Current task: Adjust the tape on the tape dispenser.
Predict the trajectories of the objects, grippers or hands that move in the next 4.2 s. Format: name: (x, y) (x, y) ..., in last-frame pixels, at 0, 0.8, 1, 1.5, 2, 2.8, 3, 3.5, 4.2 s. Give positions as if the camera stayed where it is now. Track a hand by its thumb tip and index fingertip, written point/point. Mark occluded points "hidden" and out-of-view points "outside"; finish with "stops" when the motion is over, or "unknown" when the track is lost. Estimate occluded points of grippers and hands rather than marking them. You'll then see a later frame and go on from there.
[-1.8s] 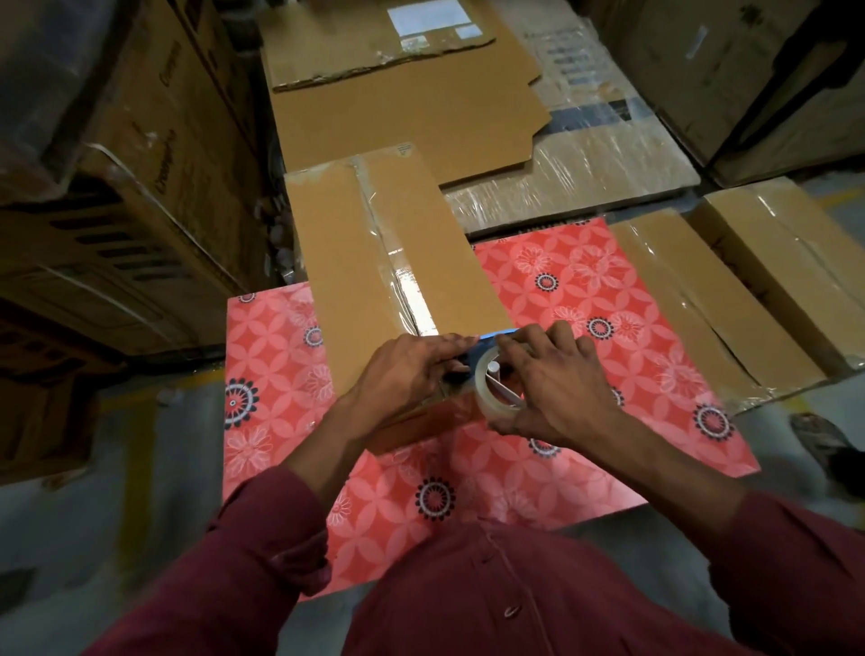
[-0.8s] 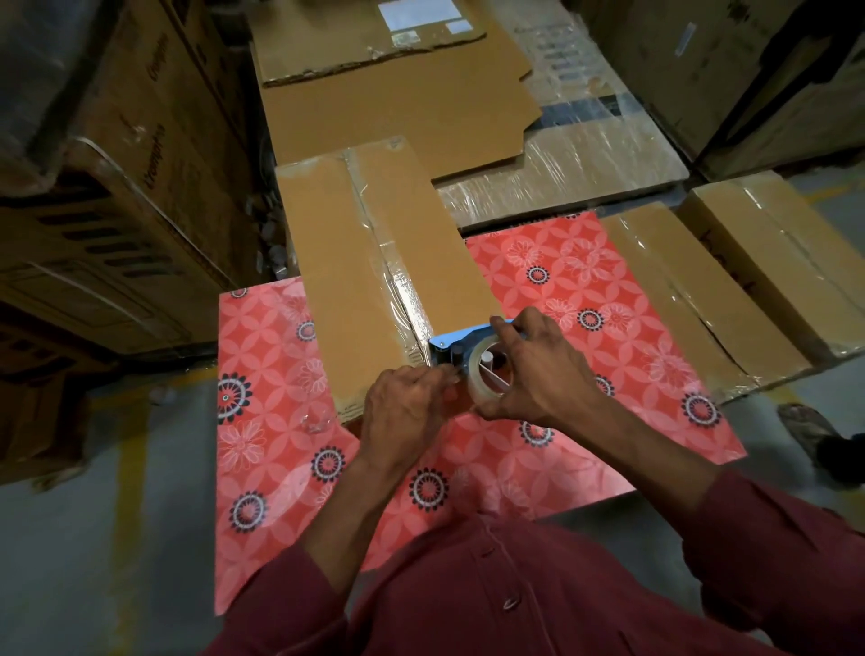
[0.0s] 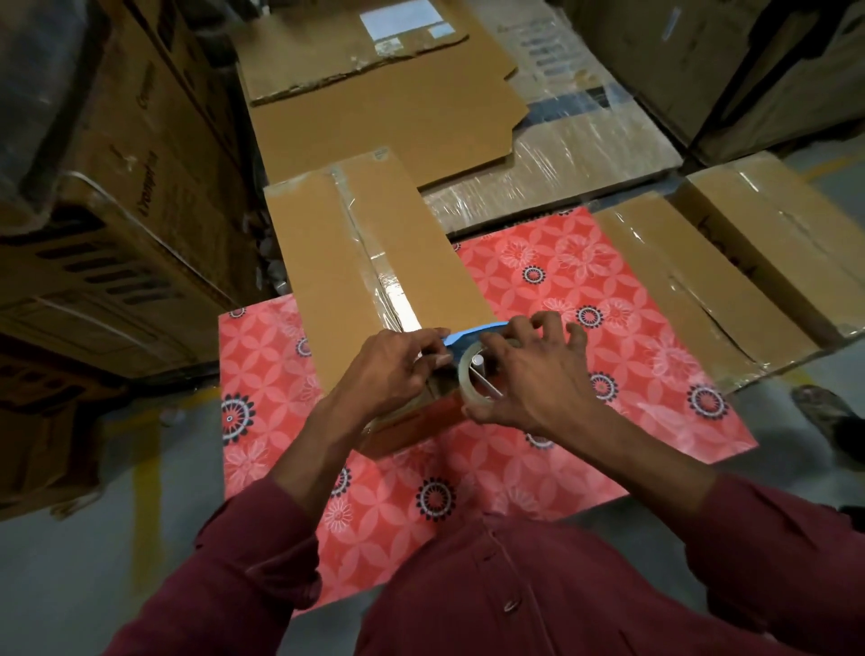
blue tape dispenser with clear tape roll: (474, 364) (458, 355) (452, 355) (452, 359) (426, 359) (419, 419) (388, 472) (320, 449) (310, 479)
left hand: (439, 355)/(442, 353) (432, 342)/(421, 344) (412, 354)/(407, 358) (364, 380)/(366, 384) (372, 378)/(369, 360) (353, 425)/(355, 426) (272, 381)/(282, 380) (195, 494)/(201, 498) (273, 534)/(251, 512)
right hand: (464, 407)/(492, 352) (446, 402)/(465, 301) (460, 401)/(465, 314) (487, 404)/(465, 324) (453, 409)/(415, 321) (480, 453)/(393, 387) (447, 497)/(354, 440) (357, 507)/(304, 416) (334, 547)/(303, 435)

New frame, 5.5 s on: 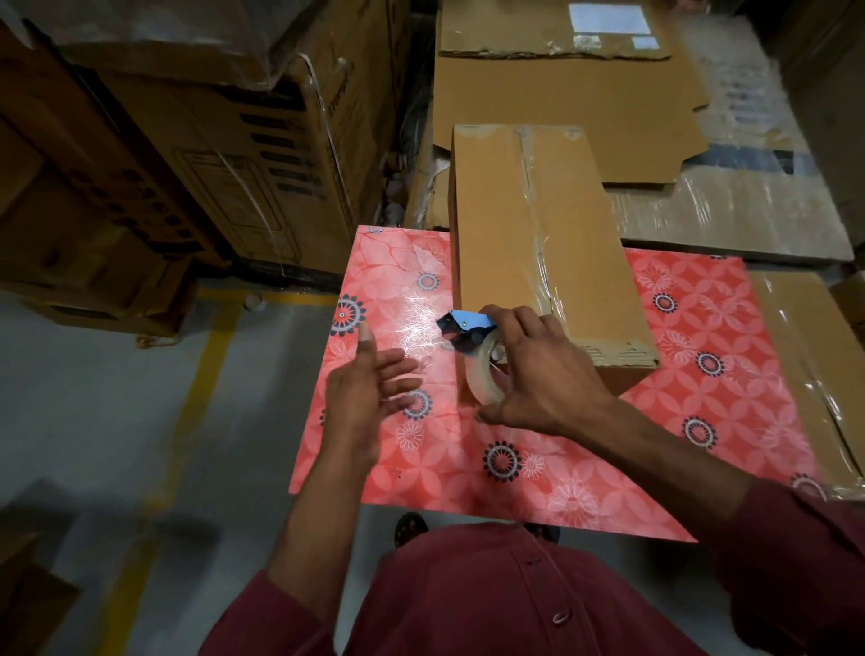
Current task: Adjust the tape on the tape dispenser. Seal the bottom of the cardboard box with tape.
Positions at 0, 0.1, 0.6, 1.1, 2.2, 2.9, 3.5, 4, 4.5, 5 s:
blue tape dispenser with clear tape roll: (480, 349) (482, 341) (533, 303) (540, 313) (629, 344) (618, 348) (599, 353) (627, 347) (721, 357) (737, 372)
left hand: (369, 331)/(405, 358) (393, 331)/(444, 361) (483, 290)/(501, 296) (490, 298)/(505, 301) (425, 351)/(439, 363) (453, 347)/(453, 366) (532, 332)/(526, 310) (574, 411)/(551, 343) (572, 408)/(556, 348) (570, 409)/(555, 349)
right hand: (477, 417)/(487, 309) (479, 395)/(490, 301) (529, 390)/(526, 289) (547, 339)/(554, 274) (657, 362)/(630, 322) (633, 362)/(619, 317) (621, 360)/(596, 312) (646, 361)/(604, 322) (755, 373)/(693, 331) (771, 396)/(716, 350)

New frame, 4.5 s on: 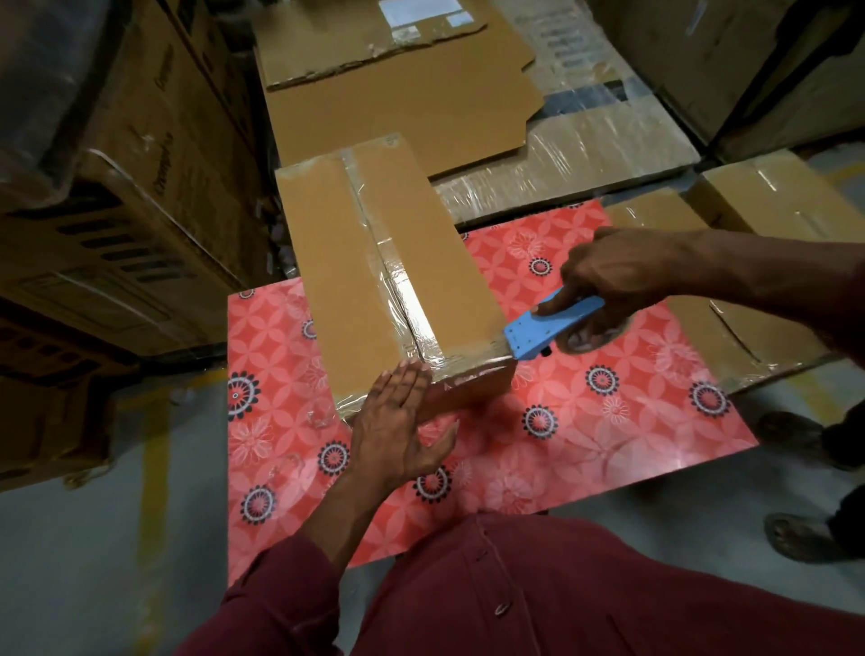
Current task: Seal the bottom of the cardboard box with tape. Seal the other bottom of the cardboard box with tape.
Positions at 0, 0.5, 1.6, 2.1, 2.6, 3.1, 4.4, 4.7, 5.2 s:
blue tape dispenser with clear tape roll: (562, 325) (589, 328) (573, 370) stops
left hand: (452, 422)/(423, 367) (451, 423)/(423, 368) (553, 383)/(521, 362) (517, 328)/(517, 326) (520, 334)/(516, 331) (512, 330)/(517, 327) (338, 430)/(362, 378) (339, 429)/(360, 383) (366, 417)/(363, 373)
right hand: (587, 334)/(527, 312) (615, 345)/(563, 316) (564, 366)/(547, 357) (534, 377)/(535, 320) (477, 419)/(497, 371) (510, 354)/(520, 338) (374, 400)/(380, 360) (374, 418)/(384, 364) (369, 446)/(388, 366)

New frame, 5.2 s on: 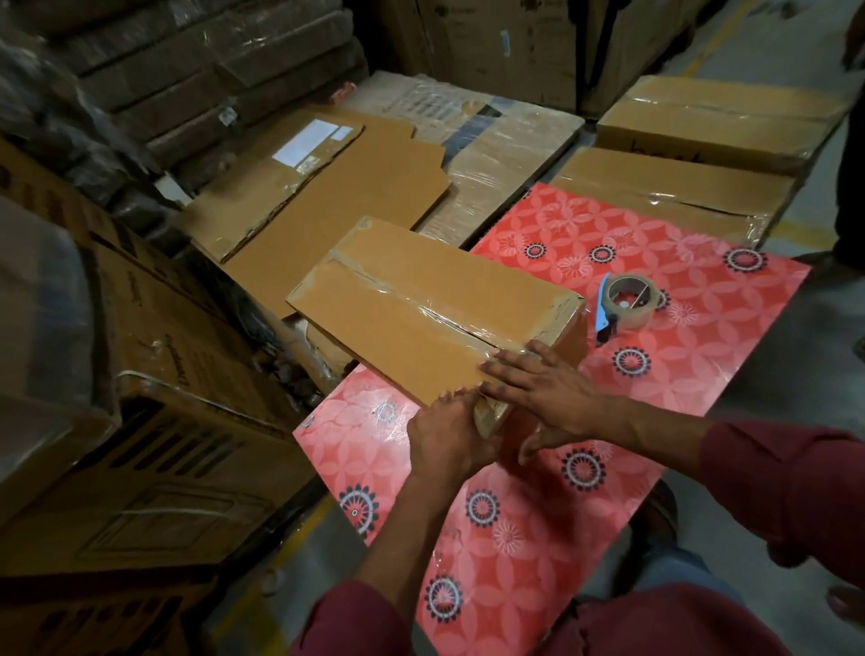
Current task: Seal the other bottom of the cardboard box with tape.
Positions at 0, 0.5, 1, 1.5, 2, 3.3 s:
taped brown cardboard box: (435, 318) (435, 318) (435, 318) (435, 318) (435, 318) (662, 30)
left hand: (505, 427)/(474, 396) (513, 454)/(477, 403) (489, 460)/(466, 399) (521, 417)/(478, 400) (459, 424)/(426, 437) (714, 72)/(678, 82)
right hand: (520, 457)/(488, 381) (514, 434)/(484, 384) (529, 416)/(546, 333) (545, 367)/(578, 323) (567, 301)/(571, 271) (793, 1)/outside

